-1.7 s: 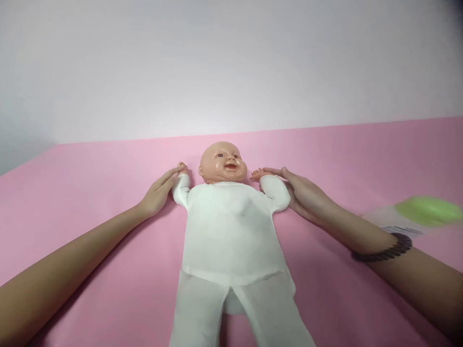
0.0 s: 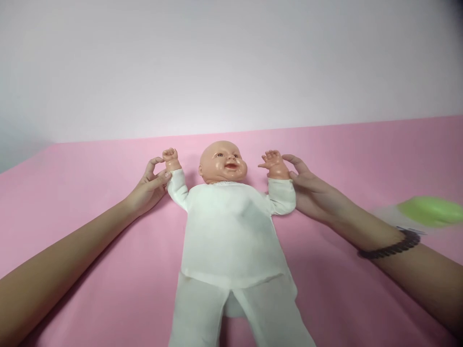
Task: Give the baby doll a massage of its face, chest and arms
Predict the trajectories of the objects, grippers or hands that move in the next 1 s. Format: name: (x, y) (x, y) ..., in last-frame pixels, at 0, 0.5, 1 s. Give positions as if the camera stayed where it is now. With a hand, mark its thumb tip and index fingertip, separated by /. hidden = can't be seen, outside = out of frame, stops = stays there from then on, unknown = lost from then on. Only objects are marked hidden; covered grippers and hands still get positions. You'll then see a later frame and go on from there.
left hand: (170, 174)/(167, 162) (189, 187)/(193, 172) (169, 179)/(162, 158)
right hand: (284, 172)/(279, 157) (271, 172)/(256, 176) (273, 181)/(275, 165)

